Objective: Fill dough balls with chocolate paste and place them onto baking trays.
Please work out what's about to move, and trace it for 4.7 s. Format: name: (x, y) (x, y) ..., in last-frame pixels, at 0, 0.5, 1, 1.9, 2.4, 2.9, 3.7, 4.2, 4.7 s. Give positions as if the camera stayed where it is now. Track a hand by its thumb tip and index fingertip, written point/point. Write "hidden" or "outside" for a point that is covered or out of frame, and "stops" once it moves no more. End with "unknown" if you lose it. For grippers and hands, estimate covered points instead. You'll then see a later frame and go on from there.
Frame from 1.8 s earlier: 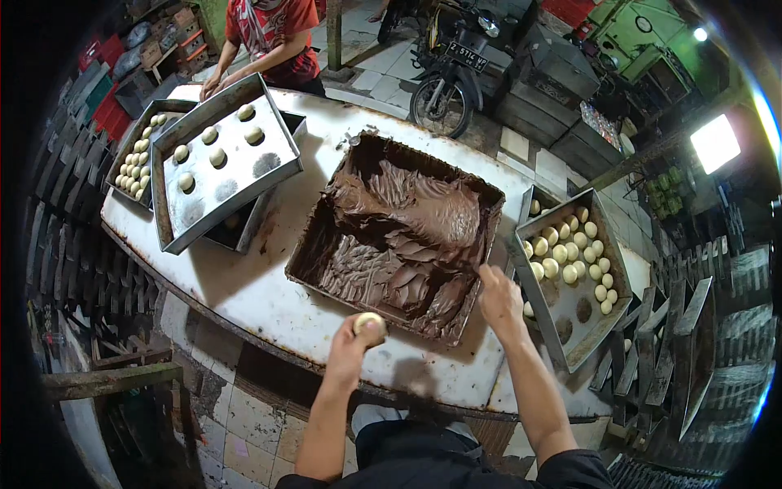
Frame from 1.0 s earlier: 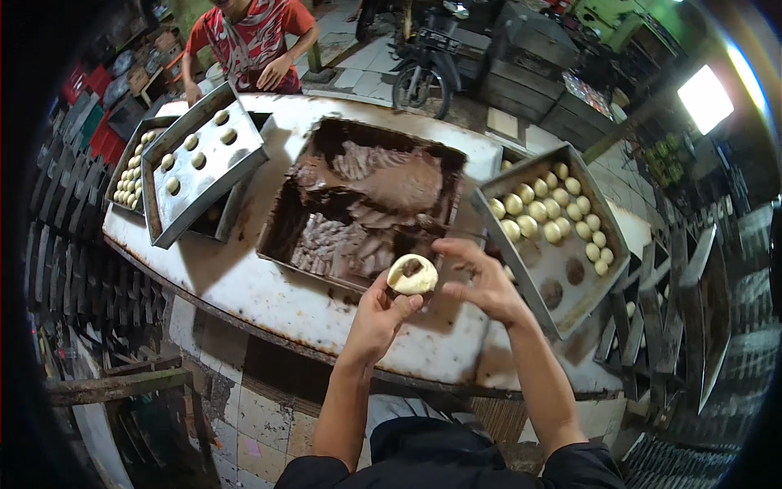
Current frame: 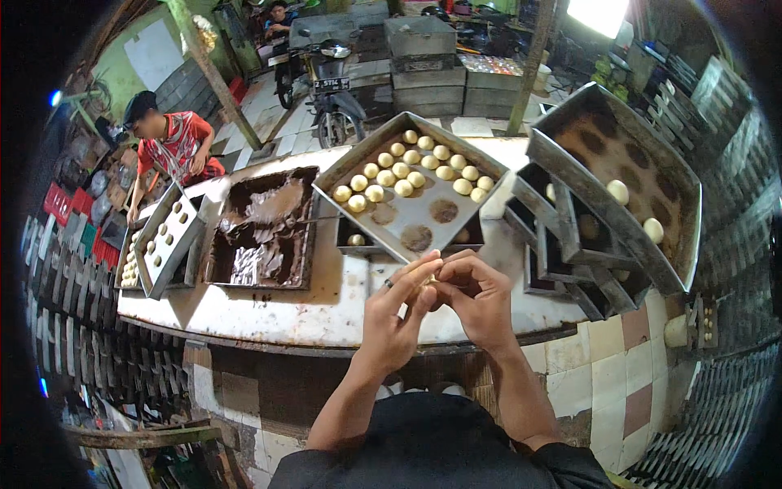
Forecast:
pale dough ball: (430, 282) (359, 292) (554, 178) hidden hidden hidden (577, 156) stops
pale dough ball: (403, 188) (403, 188) (403, 188) (297, 339) (231, 299) (268, 246) (336, 293) (375, 285) (332, 285)
metal spoon: (315, 219) (315, 219) (315, 219) (315, 219) (312, 221) (284, 248) (315, 218) stops
left hand: (426, 284)/(433, 260) (336, 252)/(364, 266) (509, 193)/(513, 134) (294, 336)/(304, 329) (236, 299)/(237, 289) (256, 249)/(270, 244) (336, 285)/(335, 267) (369, 278)/(378, 260) (320, 277)/(335, 279)
right hand: (432, 284)/(434, 273) (359, 283)/(358, 276) (553, 173)/(562, 153) (335, 221)/(328, 215) (321, 220)/(320, 216) (285, 253)/(283, 247) (365, 300)/(352, 290) (387, 284)/(381, 270) (337, 285)/(331, 275)

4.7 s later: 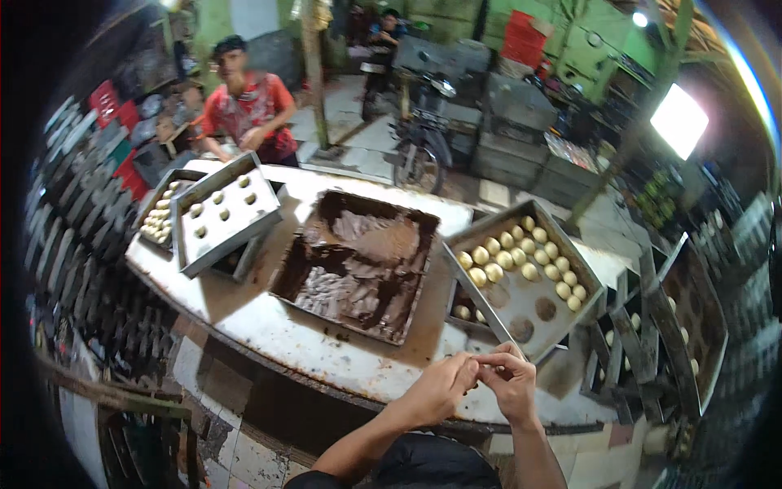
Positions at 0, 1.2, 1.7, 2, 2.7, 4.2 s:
pale dough ball: (475, 370) (690, 316) stops
pale dough ball: (529, 271) (528, 273) (391, 398) (313, 341) (357, 311) (573, 385)
metal spoon: (430, 274) (430, 274) (430, 274) (408, 275) (353, 302) (417, 283)
left hand: (475, 363)/(476, 363) (533, 280)/(525, 279) (395, 395)/(405, 400) (315, 346)/(323, 339) (349, 307)/(356, 304) (594, 392)/(593, 374)
right hand: (477, 370)/(476, 360) (674, 346)/(669, 336) (438, 280)/(434, 274) (423, 289)/(414, 277) (358, 307)/(359, 306) (583, 391)/(590, 376)

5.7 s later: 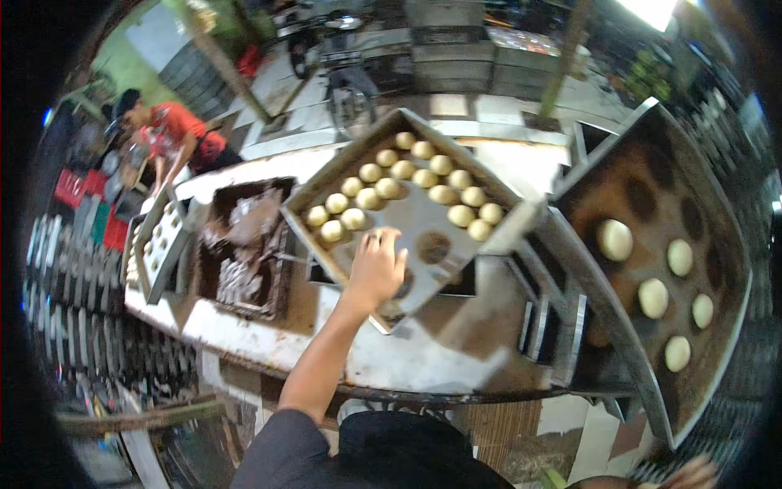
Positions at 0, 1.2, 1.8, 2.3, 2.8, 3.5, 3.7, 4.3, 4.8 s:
pale dough ball: (353, 219) (211, 339) (242, 291) (233, 316) (369, 378) (297, 366) (309, 373) (583, 327) (638, 195)
pale dough ball: (331, 230) (331, 230) (331, 230) (331, 230) (331, 230) (331, 230) (331, 230) (331, 230) (289, 307)
metal spoon: (288, 257) (286, 276) (244, 283) (292, 259) stops
left hand: (406, 257)/(401, 240) (216, 343)/(219, 330) (234, 284)/(248, 282) (234, 328)/(239, 305) (372, 383)/(365, 357) (289, 354)/(307, 350) (297, 357)/(317, 365) (481, 417)/(544, 326) (344, 241)/(341, 236)

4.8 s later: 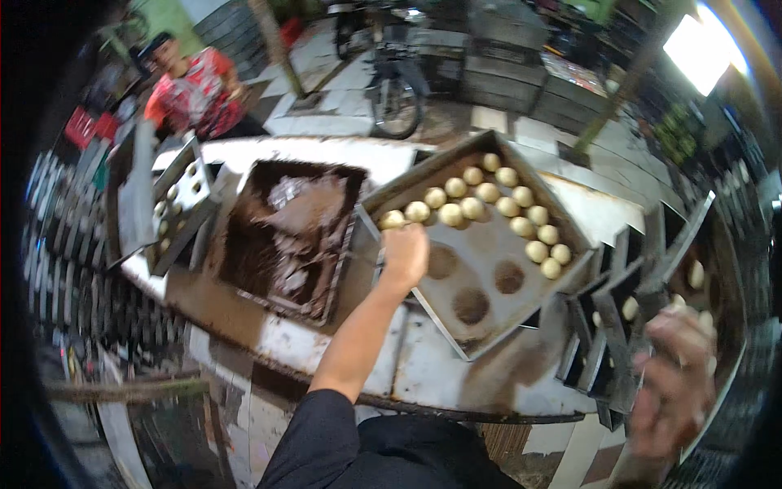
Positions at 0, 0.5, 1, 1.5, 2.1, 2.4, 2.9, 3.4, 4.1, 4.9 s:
pale dough ball: (350, 315) (298, 379) (270, 302) (263, 259) (403, 442) (487, 485) (414, 436) (530, 442) (724, 330) (723, 334)
pale dough ball: (451, 214) (451, 214) (451, 214) (451, 214) (451, 214) (451, 214) (451, 214) (451, 214) (451, 214) (339, 375)
metal spoon: (357, 257) (350, 252) (307, 279) (326, 250) (356, 252) (356, 252) (356, 252) (356, 252) (356, 252) (339, 250)
left hand: (419, 248)/(415, 242) (303, 379)/(317, 373) (286, 305)/(290, 295) (273, 261)/(283, 254) (418, 417)/(426, 410) (490, 482)/(497, 463) (414, 429)/(433, 418) (522, 445)/(516, 441) (636, 425)/(658, 415) (339, 377)/(353, 367)
right hand: (643, 360)/(646, 337) (366, 260)/(367, 250) (321, 284)/(320, 278) (337, 253)/(334, 249) (419, 450)/(419, 441) (494, 472)/(501, 465) (424, 433)/(427, 426) (515, 442)/(540, 418) (731, 344)/(735, 329) (357, 269)/(360, 259)

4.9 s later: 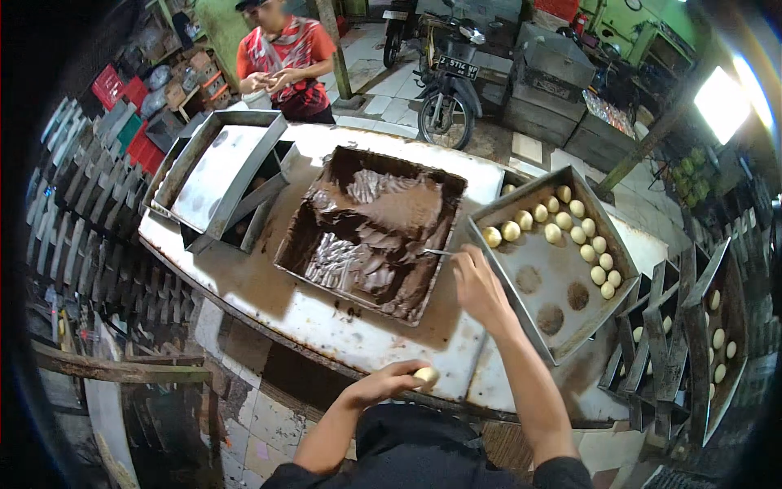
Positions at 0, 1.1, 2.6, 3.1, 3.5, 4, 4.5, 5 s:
pale dough ball: (425, 378) (362, 258) (571, 402) (681, 415) (731, 358) (726, 315) stops
pale dough ball: (552, 232) (552, 232) (552, 232) (552, 232) (552, 232) (525, 223) (473, 396) (299, 315)
metal spoon: (439, 252) (386, 267) (460, 256) (460, 256) (460, 256) (460, 256) (460, 256) (432, 243)
left hand: (427, 380)/(435, 371) (339, 253)/(361, 252) (577, 400)/(587, 384) (666, 442)/(663, 437) (716, 427)/(733, 388) (544, 236)/(537, 220) (471, 393)/(476, 386) (306, 318)/(308, 302)
right hand: (459, 272)/(462, 262) (409, 271)/(409, 272) (575, 406)/(581, 396) (665, 446)/(677, 423) (731, 367)/(741, 348) (723, 439)/(729, 427) (498, 294)/(497, 285) (448, 260)/(445, 248)

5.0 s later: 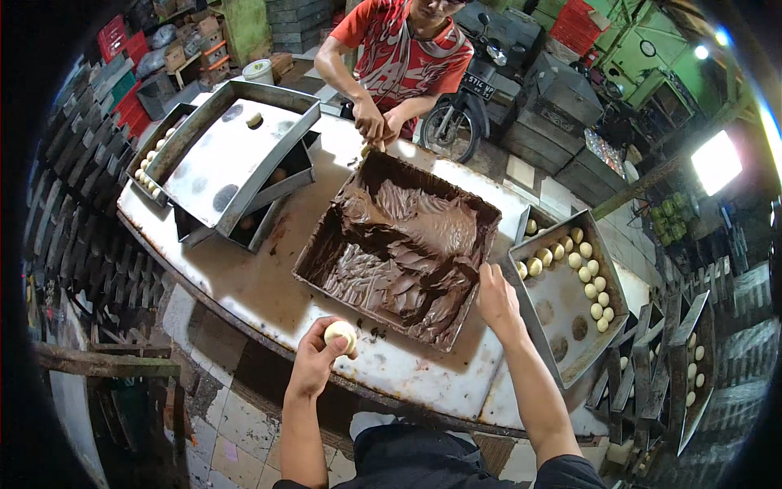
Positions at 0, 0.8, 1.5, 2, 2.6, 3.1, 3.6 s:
pale dough ball: (341, 337) (397, 266) (556, 422) (588, 435) (514, 408) (649, 429) (705, 330)
metal spoon: (473, 269) (436, 282) (499, 288) stops
left hand: (350, 341)/(348, 322) (371, 261)/(390, 259) (556, 419)/(555, 404) (582, 437)/(588, 423) (514, 401)/(517, 390) (645, 439)/(665, 376) (645, 348)/(657, 323)
right hand: (485, 287)/(483, 275) (465, 293)/(466, 290) (558, 429)/(566, 415) (578, 433)/(587, 421) (513, 405)/(520, 397) (650, 430)/(644, 407) (701, 333)/(704, 320)

